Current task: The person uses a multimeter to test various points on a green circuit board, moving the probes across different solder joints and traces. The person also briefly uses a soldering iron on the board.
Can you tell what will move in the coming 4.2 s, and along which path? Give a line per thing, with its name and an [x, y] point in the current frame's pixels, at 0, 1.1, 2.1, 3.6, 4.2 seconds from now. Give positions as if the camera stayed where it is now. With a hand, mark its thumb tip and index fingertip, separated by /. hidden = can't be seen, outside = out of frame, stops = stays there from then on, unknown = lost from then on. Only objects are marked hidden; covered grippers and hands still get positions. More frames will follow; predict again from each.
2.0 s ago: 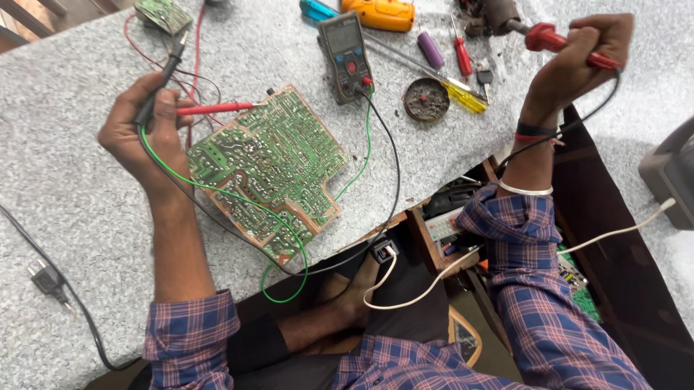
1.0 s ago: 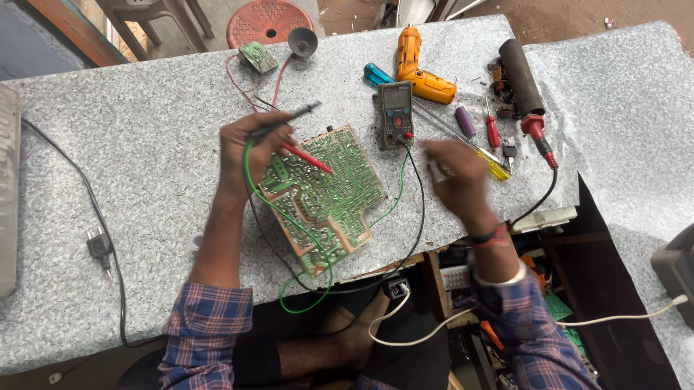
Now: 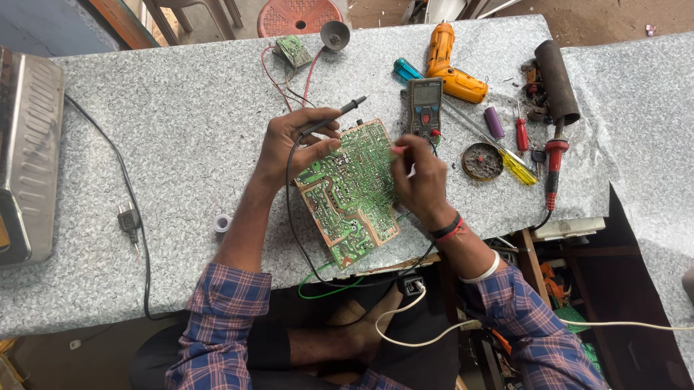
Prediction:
red multimeter probe with green lead: [403, 152] [436, 36] outside outside outside
black multimeter probe with black lead: [333, 116] outside outside outside outside
left hand: [342, 146]/[342, 119] outside outside outside outside
right hand: [396, 151]/[402, 144] [436, 33]/[423, 34] outside outside outside

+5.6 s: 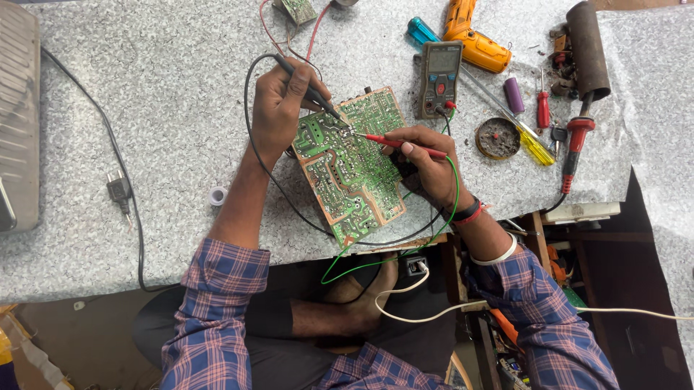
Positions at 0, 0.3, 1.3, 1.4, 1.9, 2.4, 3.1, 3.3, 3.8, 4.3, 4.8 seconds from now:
red multimeter probe with green lead: [403, 145] [397, 140] [391, 108] [394, 108] [390, 95] [388, 88] [379, 75] [377, 67] [363, 87] [313, 97] [282, 108]
black multimeter probe with black lead: [310, 90] [304, 84] [295, 38] [298, 39] [292, 24] [292, 16] outside outside [264, 13] [203, 24] [168, 35]
left hand: [304, 68]/[317, 84] [297, 60]/[311, 77] [289, 13]/[302, 34] [290, 13]/[303, 35] outside/[298, 20] outside/[300, 14] outside outside outside/[269, 12] outside/[212, 21] [155, 10]/[180, 31]
right hand: [404, 146]/[389, 138] [399, 140]/[383, 131] [392, 105]/[377, 105] [392, 105]/[378, 105] [387, 92]/[375, 93] [385, 86]/[374, 86] [378, 71]/[366, 73] [374, 65]/[362, 68] [357, 83]/[346, 85] [308, 94]/[300, 95] [279, 104]/[272, 104]

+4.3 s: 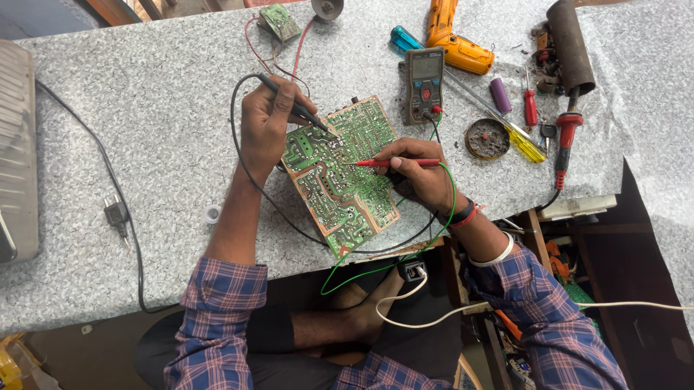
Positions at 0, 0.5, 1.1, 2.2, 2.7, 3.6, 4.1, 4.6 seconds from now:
red multimeter probe with green lead: [396, 163] [366, 176] [357, 172] [352, 174] [360, 178] [371, 159] [363, 148] [345, 132]
black multimeter probe with black lead: [295, 105] [261, 119] [251, 114] [244, 117] [256, 123] [268, 102] [259, 89] [242, 74]
left hand: [288, 84]/[301, 100] [253, 99]/[270, 112] [243, 94]/[261, 108] [235, 98]/[254, 111] [253, 106]/[265, 116] [266, 84]/[276, 97] [258, 72]/[266, 86] [238, 55]/[250, 68]
right hand: [392, 161]/[380, 160] [365, 173]/[353, 171] [355, 170]/[343, 168] [350, 172]/[338, 169] [357, 177]/[346, 176] [368, 159]/[355, 159] [361, 147]/[348, 146] [341, 131]/[331, 131]

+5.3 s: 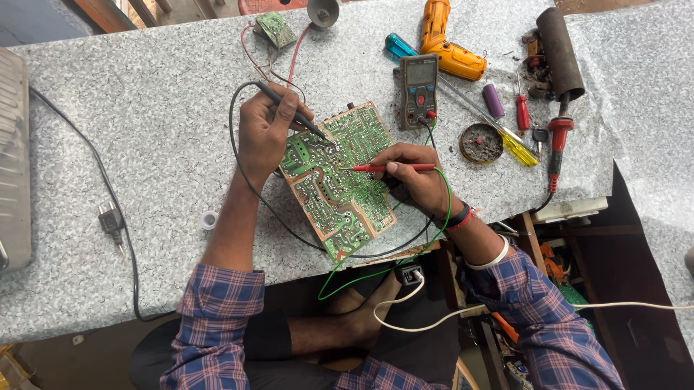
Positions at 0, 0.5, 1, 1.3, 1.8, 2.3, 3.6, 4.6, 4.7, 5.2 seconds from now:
red multimeter probe with green lead: [391, 167] [388, 165] [374, 174] [363, 179] [379, 153] [372, 163] [397, 158] [434, 170] [436, 173] [427, 177]
black multimeter probe with black lead: [294, 112] [289, 109] [284, 102] [280, 105] [273, 100] [282, 101] [311, 101] [337, 111] stops
left hand: [294, 95]/[302, 104] [289, 91]/[298, 101] [281, 85]/[292, 95] [268, 82]/[281, 94] [259, 77]/[276, 89] [269, 77]/[284, 91] [301, 78]/[311, 90] [325, 88]/[335, 99] stops
right hand: [388, 166]/[377, 164] [386, 164]/[373, 162] [370, 173]/[361, 172] [359, 181]/[347, 175] [376, 149]/[367, 144] [368, 164]/[357, 157] [395, 157]/[384, 149] [422, 171]/[418, 165] [421, 172]/[413, 165] [414, 178]/[404, 171]

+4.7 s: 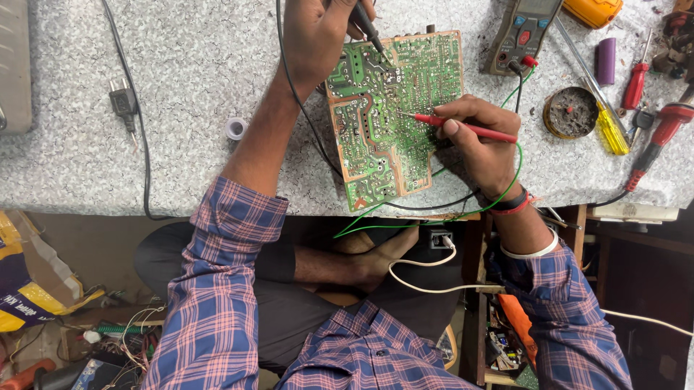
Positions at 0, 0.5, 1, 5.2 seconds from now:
red multimeter probe with green lead: [462, 127] [450, 129] [485, 144] [449, 205]
black multimeter probe with black lead: [364, 22] [361, 23] [389, 41] [381, 92]
left hand: outside/[367, 4] outside/[363, 8] [386, 3]/[392, 30] [365, 62]/[367, 87]
right hand: [446, 121]/[439, 111] [436, 127]/[426, 116] [477, 141]/[466, 119] [399, 196]/[397, 188]

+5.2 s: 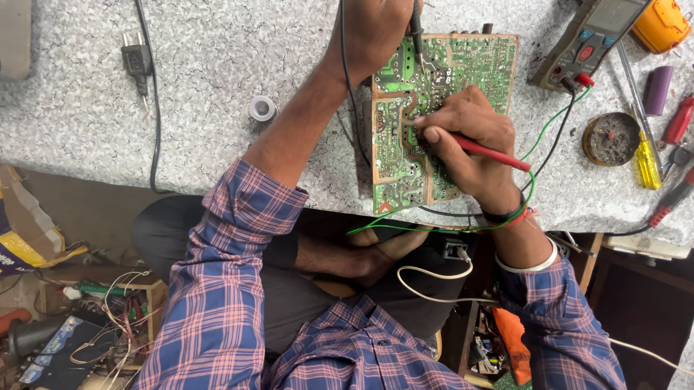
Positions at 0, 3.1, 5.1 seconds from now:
red multimeter probe with green lead: [475, 147] [468, 145] [490, 121]
left hand: outside/[400, 16] outside unknown
right hand: [423, 133]/[422, 125] [421, 140]/[427, 129] [445, 114]/[449, 105]

